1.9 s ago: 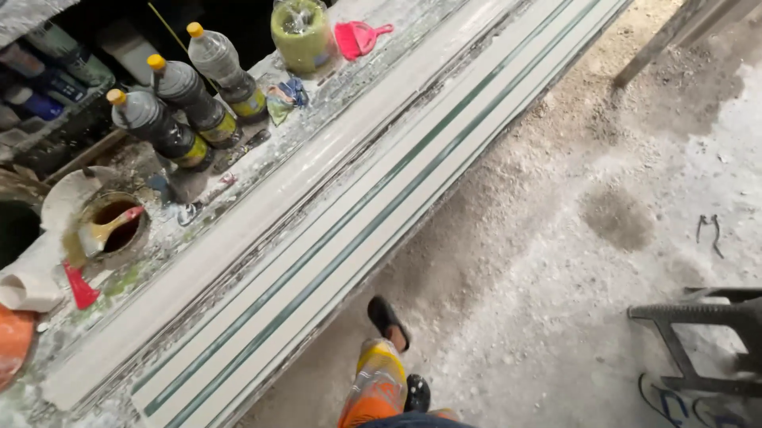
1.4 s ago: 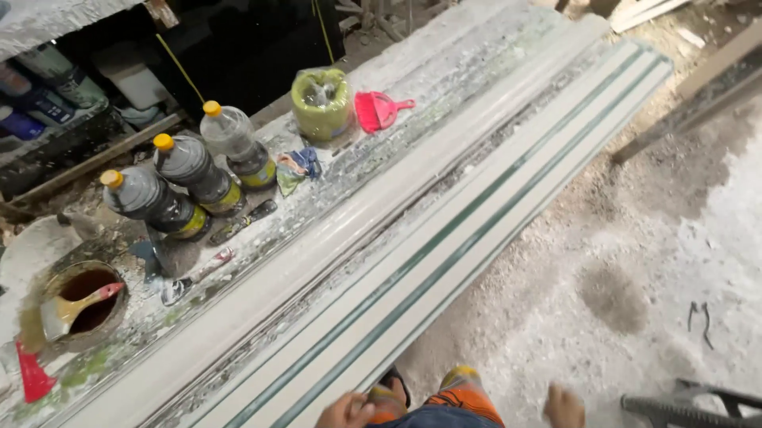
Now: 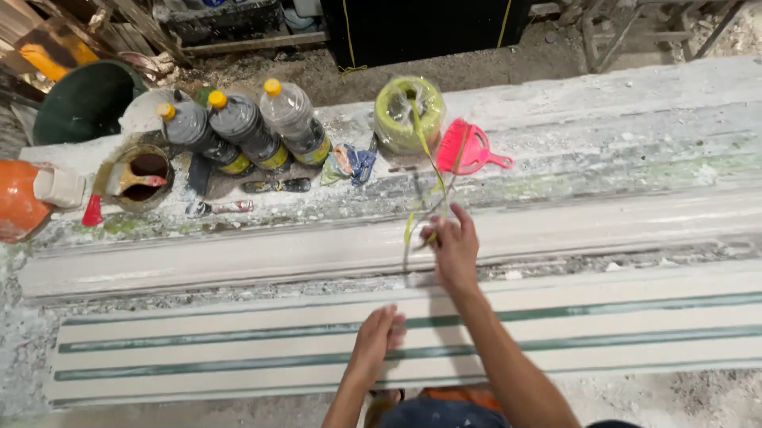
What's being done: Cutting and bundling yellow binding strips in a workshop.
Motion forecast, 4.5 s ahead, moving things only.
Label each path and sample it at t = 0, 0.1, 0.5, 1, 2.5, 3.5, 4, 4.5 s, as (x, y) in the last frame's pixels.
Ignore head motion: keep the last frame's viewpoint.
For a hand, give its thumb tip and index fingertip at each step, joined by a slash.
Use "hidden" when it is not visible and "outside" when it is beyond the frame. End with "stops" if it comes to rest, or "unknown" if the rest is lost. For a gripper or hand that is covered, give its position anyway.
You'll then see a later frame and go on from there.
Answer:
yellow binding strip bundle: (426, 212) (420, 248) (384, 351) (302, 386) (440, 289) (423, 292) (421, 326) (418, 281)
left hand: (387, 311)/(399, 311) (375, 290)/(399, 290) (297, 289)/(318, 279) (179, 295)/(197, 281) (340, 195)/(356, 189) (319, 206)/(332, 199) (343, 219)/(356, 221) (403, 229)/(415, 236)
right hand: (442, 223)/(452, 207) (431, 267)/(443, 249) (452, 320)/(440, 312) (443, 334)/(430, 326) (557, 361)/(537, 381) (542, 348)/(531, 364) (544, 323)/(535, 325) (432, 212)/(427, 213)

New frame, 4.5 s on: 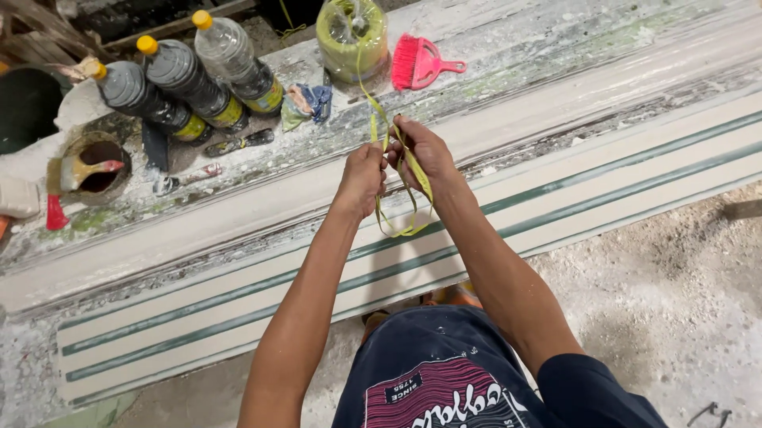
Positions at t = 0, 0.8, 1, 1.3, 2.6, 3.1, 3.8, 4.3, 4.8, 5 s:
yellow binding strip bundle: (402, 190) (404, 219) (408, 223) (390, 229) (249, 54) (359, 160) (488, 51) (474, 58) (437, 145) (420, 136)
left hand: (377, 143)/(390, 149) (284, 145)/(298, 138) (288, 140)/(301, 133) (276, 121)/(296, 120) (276, 77)/(272, 94) (337, 100)/(353, 127) (354, 138)/(364, 150) (319, 116)/(329, 111) (391, 96)/(383, 94) (375, 69)/(359, 70)
right hand: (401, 117)/(396, 121) (501, 246)/(492, 255) (512, 267)/(511, 279) (486, 265)/(484, 272) (263, 35)/(227, 53) outside outside outside (385, 13)/(394, 45) (366, 1)/(375, 40)

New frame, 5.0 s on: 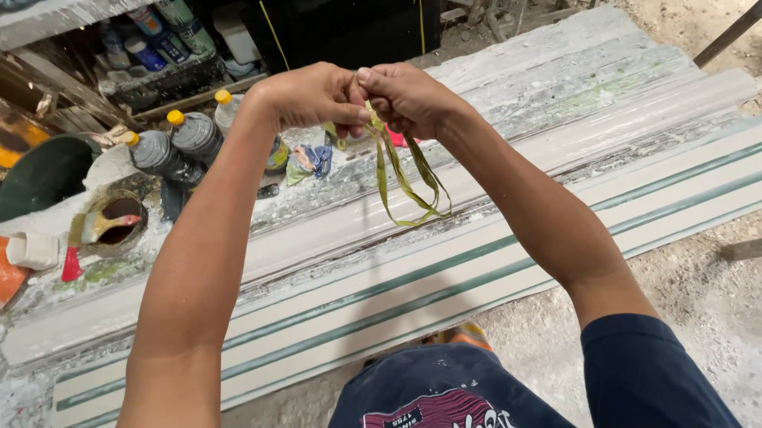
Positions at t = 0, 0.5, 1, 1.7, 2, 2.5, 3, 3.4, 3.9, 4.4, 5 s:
yellow binding strip bundle: (405, 172) (400, 173) (457, 115) (465, 134) (440, 146) (354, 245) (373, 193) (390, 149) (435, 113) (444, 128) (432, 114)
left hand: (367, 120)/(353, 121) (366, 113)/(344, 101) (315, 164)/(317, 159) (330, 173)/(322, 181) (328, 177)/(314, 187) (363, 162)/(349, 176) (358, 105)/(364, 100) (413, 162)/(379, 98) (379, 144)/(378, 168) (366, 152)/(360, 176) (352, 124)/(341, 148)
right hand: (359, 71)/(366, 99) (358, 82)/(368, 104) (669, 25)/(654, 24) (645, 63)/(643, 59) (589, 115)/(574, 133) (378, 164)/(371, 168) (367, 115)/(348, 122) (426, 46)/(404, 67) (560, 30)/(559, 43) (564, 88)/(559, 83) (533, 63)/(519, 75)

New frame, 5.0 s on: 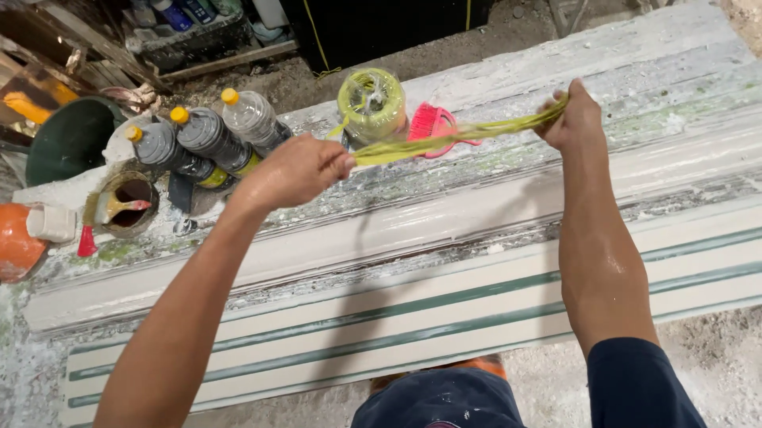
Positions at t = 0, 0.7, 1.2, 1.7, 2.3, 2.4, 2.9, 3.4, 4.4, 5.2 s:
yellow binding strip bundle: (452, 138) (441, 171) (395, 173) (401, 190) (347, 233) (337, 237) (284, 198) (287, 196) (325, 194) (402, 121)
blue-handled knife: (334, 160) (334, 160) (334, 160) (334, 160) (334, 160) (334, 160) (334, 160) (332, 159) (387, 153) (469, 95)
left hand: (353, 157)/(339, 180) (363, 53)/(376, 71) (355, 25)/(364, 15) (380, 166)/(432, 182) (336, 158)/(345, 171) (328, 161)/(335, 172) (304, 185)/(306, 208) (301, 187)/(303, 209) (339, 197)/(332, 215) (418, 130)/(418, 134)
right hand: (586, 80)/(566, 91) (400, 65)/(403, 79) (365, 38)/(354, 51) (452, 144)/(427, 156) (390, 289)/(385, 289) (375, 301)/(370, 301) (352, 231)/(351, 248) (338, 185)/(344, 180) (380, 198)/(382, 159) (455, 105)/(446, 87)

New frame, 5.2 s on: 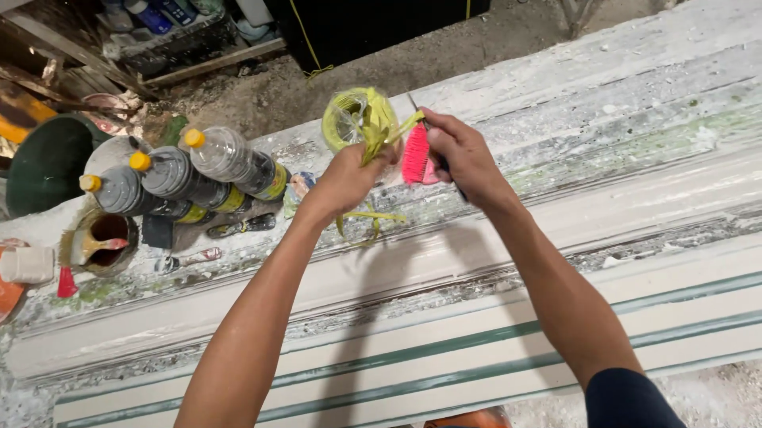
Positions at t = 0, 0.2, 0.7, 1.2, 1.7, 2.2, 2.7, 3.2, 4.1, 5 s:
yellow binding strip bundle: (371, 155) (390, 138) (366, 137) (343, 123) (226, 175) (134, 349) (188, 393) (243, 407) outside outside
blue-handled knife: (436, 143) (434, 121) (495, 78) (440, 92) (394, 104) (452, 126) (264, 393) outside outside outside
left hand: (389, 166)/(392, 168) (394, 156)/(392, 157) (396, 150)/(360, 164) (361, 111)/(365, 112) (259, 180)/(241, 150) (173, 339)/(170, 310) (210, 369)/(240, 350) outside/(256, 373) outside outside
right hand: (431, 133)/(420, 111) (421, 120)/(426, 96) (495, 86)/(500, 83) (341, 137)/(346, 133) (388, 77)/(387, 85) (470, 100)/(467, 103) (354, 328)/(353, 322) outside/(252, 384) outside/(220, 415) outside

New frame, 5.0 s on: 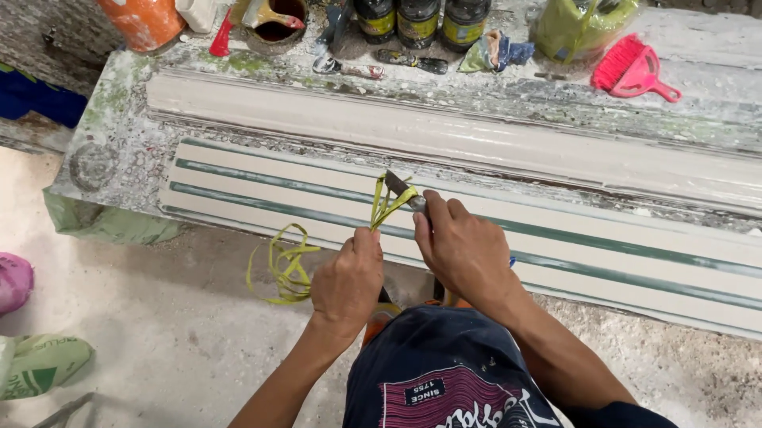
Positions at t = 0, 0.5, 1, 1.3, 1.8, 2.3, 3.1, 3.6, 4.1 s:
yellow binding strip bundle: (339, 244) (327, 253) (302, 255) (297, 258) (297, 254) (305, 262) (254, 323) (191, 300) (147, 266)
blue-handled knife: (417, 202) (497, 161) (431, 228) (428, 225) (430, 231) (405, 226) (454, 209) (210, 297) (147, 240)
left hand: (378, 233)/(366, 246) (364, 261)/(353, 268) (351, 253)/(356, 236) (354, 250)/(365, 221) (351, 246)/(366, 218) (365, 255)/(380, 230) (286, 324)/(284, 315) (220, 306)/(227, 306) (145, 275)/(165, 265)
right hand: (420, 215)/(428, 196) (494, 176)/(505, 170) (443, 240)/(453, 231) (437, 236)/(459, 238) (435, 236)/(456, 246) (412, 235)/(429, 240) (434, 212)/(441, 211) (181, 294)/(195, 294) (129, 232)/(143, 245)

